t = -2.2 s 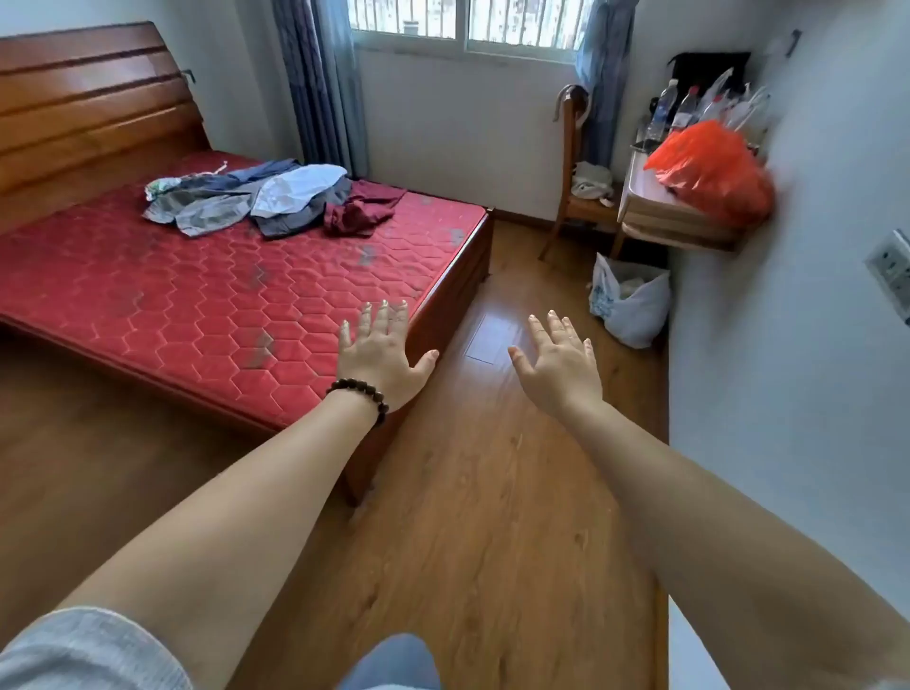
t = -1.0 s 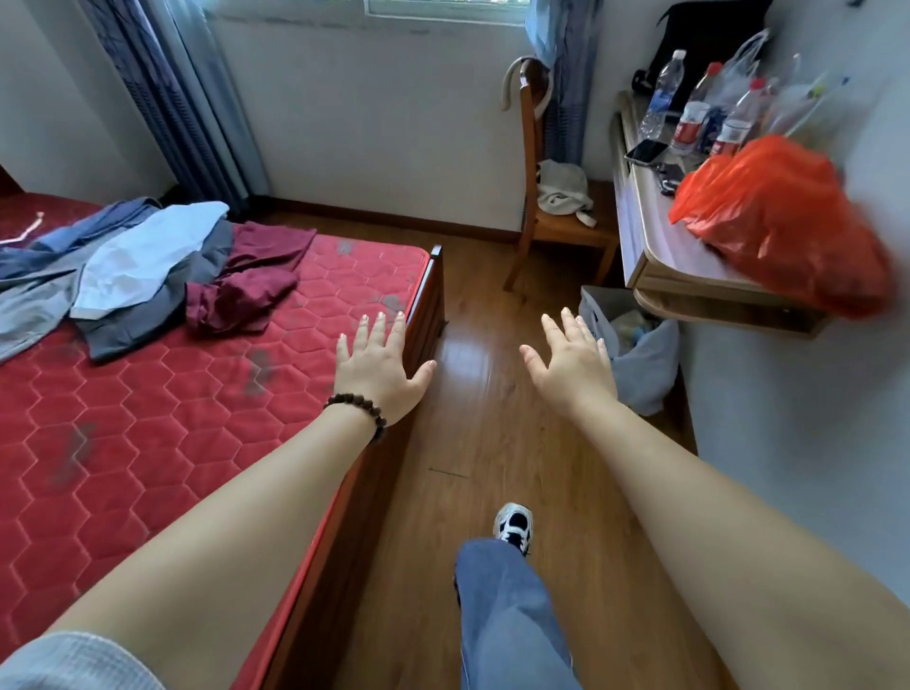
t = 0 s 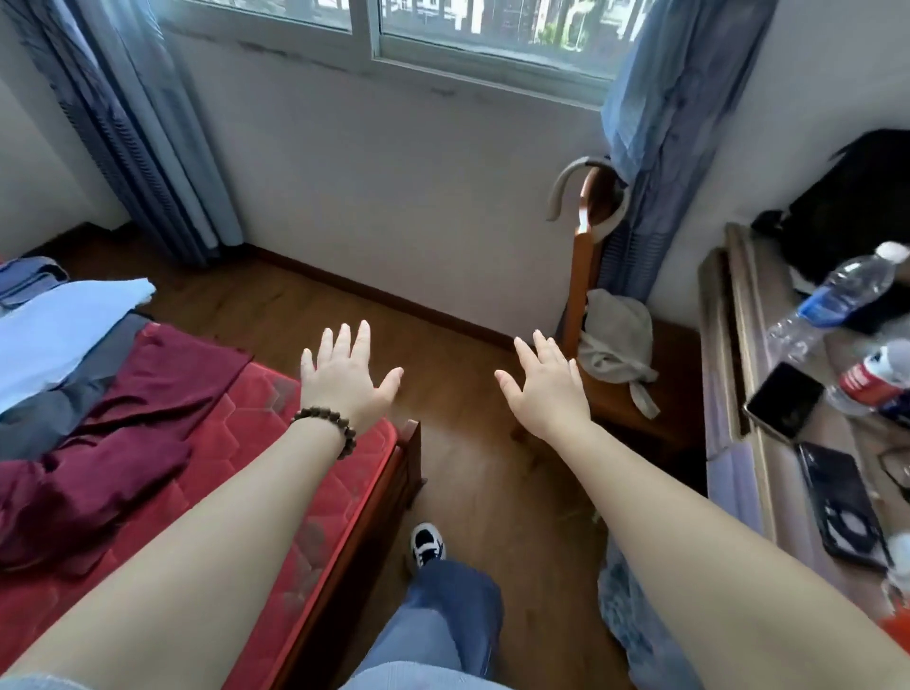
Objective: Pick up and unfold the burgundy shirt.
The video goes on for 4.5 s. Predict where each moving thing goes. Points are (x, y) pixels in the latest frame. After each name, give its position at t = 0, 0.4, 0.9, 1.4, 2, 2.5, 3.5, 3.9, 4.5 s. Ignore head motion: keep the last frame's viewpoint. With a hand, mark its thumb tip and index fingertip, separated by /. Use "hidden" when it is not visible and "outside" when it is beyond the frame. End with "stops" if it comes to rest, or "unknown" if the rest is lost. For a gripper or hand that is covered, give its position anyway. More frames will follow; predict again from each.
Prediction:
left hand: (396, 365)/(360, 319) (343, 220)/(308, 195) (261, 201)/(217, 191) (230, 196)/(184, 201) (183, 216)/(134, 228) (93, 269)/(51, 298) (17, 344)/(0, 384) (17, 459)/outside (58, 504)/(64, 513)
right hand: (499, 366)/(520, 333) (436, 214)/(447, 197) (326, 173)/(323, 162) (264, 161)/(248, 156) (196, 180)/(172, 178) (77, 224)/(43, 228) outside outside (5, 487)/outside

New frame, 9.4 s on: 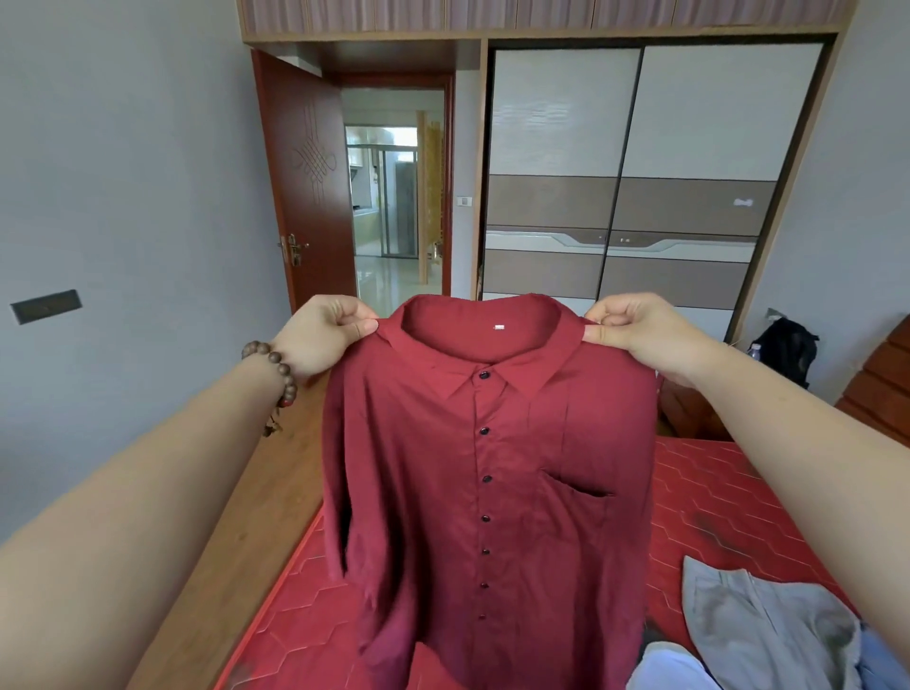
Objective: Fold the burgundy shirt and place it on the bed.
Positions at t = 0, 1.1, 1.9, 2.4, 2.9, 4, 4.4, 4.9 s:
burgundy button-up shirt: (488, 498) (495, 518) (482, 510) (474, 504) (506, 500) (485, 505) (485, 494) (496, 489)
left hand: (372, 324)/(382, 333) (473, 342)/(467, 371) (505, 374)/(510, 357) (500, 372)/(505, 355) (523, 406)/(489, 395) (467, 420)/(441, 430) (429, 418)/(437, 429) (443, 510)/(440, 514)
right hand: (576, 334)/(580, 334) (540, 346)/(536, 358) (520, 350)/(521, 313) (517, 357)/(517, 351) (523, 336)/(531, 327) (572, 320)/(560, 307) (566, 288)/(558, 283) (563, 282)/(554, 279)

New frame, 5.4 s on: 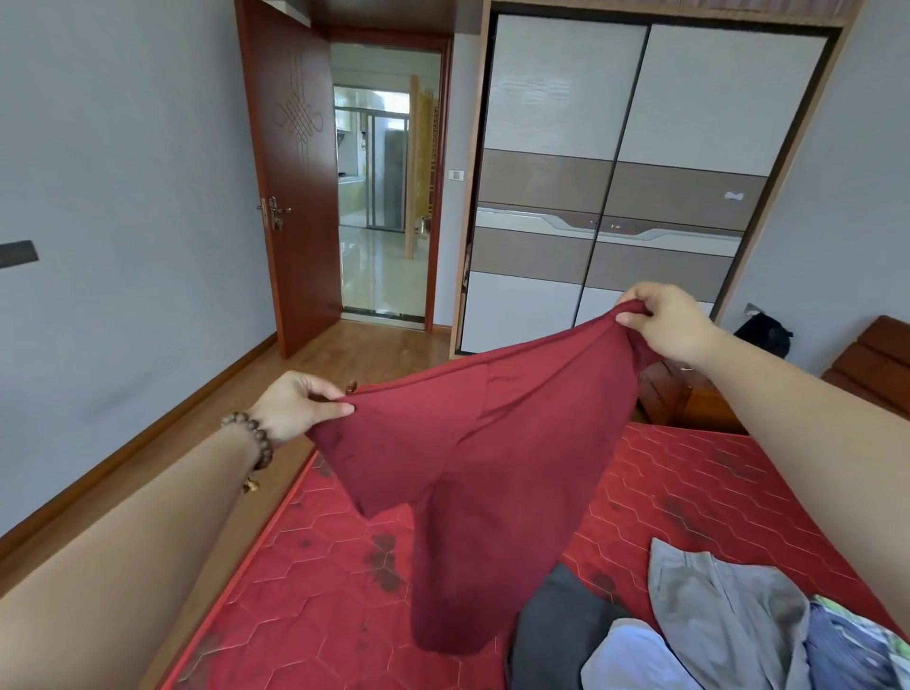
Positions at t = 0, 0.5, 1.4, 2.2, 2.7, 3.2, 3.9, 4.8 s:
burgundy button-up shirt: (491, 469) (469, 474) (446, 403) (418, 650) outside outside stops
left hand: (353, 409)/(353, 406) (347, 378)/(350, 375) (346, 375)/(352, 368) outside outside outside outside/(408, 661) (391, 584)/(381, 561)
right hand: (621, 315)/(616, 313) (578, 329)/(570, 325) (544, 361)/(537, 349) outside outside outside outside/(429, 666) (414, 552)/(418, 535)

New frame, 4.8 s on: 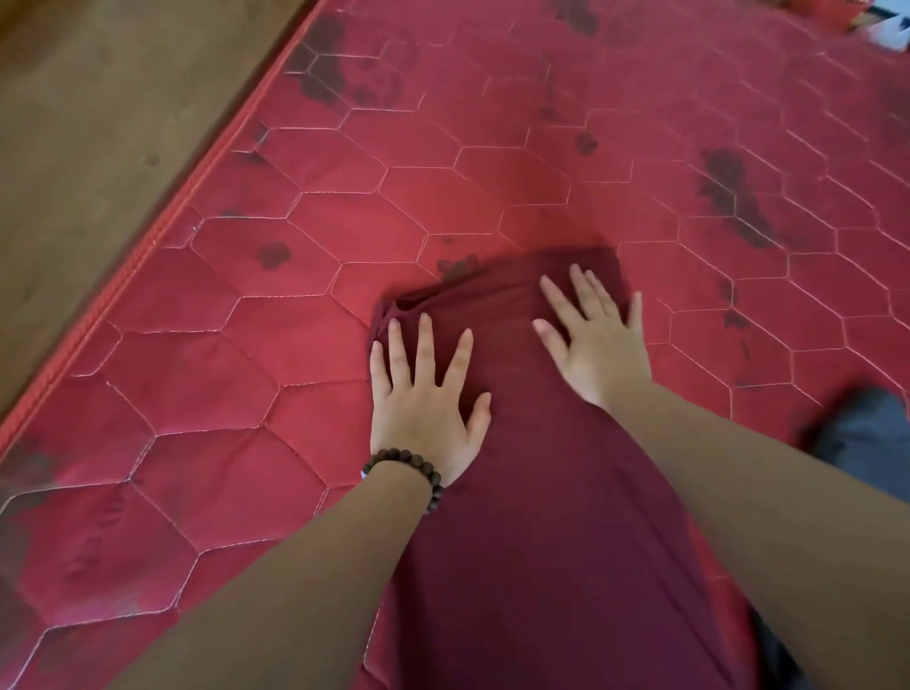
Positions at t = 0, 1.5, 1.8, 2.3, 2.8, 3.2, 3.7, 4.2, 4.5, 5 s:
burgundy button-up shirt: (547, 498) (547, 498) (547, 498) (572, 554) (566, 602) (542, 570) (533, 601) (541, 654) (543, 681) outside
left hand: (483, 391)/(461, 331) outside outside outside outside outside outside outside outside outside
right hand: (540, 322)/(546, 280) outside outside outside outside outside outside outside outside outside

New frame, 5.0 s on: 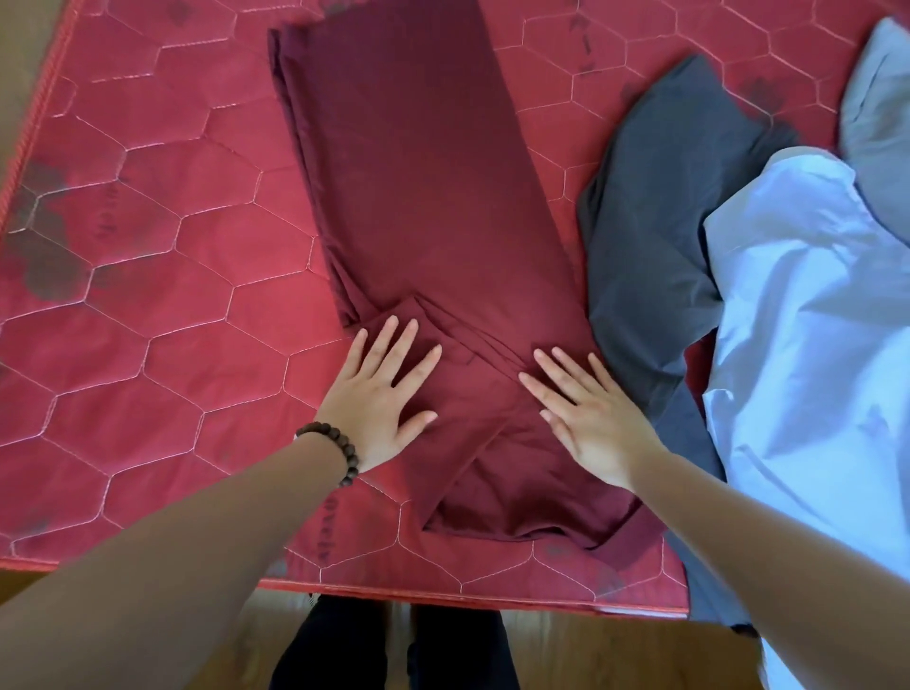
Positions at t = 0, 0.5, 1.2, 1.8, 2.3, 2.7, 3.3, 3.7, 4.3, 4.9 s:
burgundy button-up shirt: (448, 277) (451, 284) (435, 198) (433, 209) (431, 214) (430, 213) (432, 213) (432, 213) (432, 213) (435, 180)
left hand: (431, 410)/(434, 347) (401, 453)/(439, 388) (384, 267)/(398, 298) (362, 228)/(361, 248) (342, 219)/(339, 221) (347, 207)/(344, 220) (363, 170)/(357, 163) (450, 215)/(432, 179) (303, 283)/(372, 241) (329, 209)/(346, 227)
right hand: (553, 409)/(526, 371) (621, 378)/(538, 362) (538, 258)/(532, 276) (508, 202)/(522, 227) (510, 166)/(521, 180) (496, 130)/(506, 151) (500, 119)/(507, 89) (457, 201)/(455, 161) (578, 216)/(502, 199) (525, 189)/(501, 195)

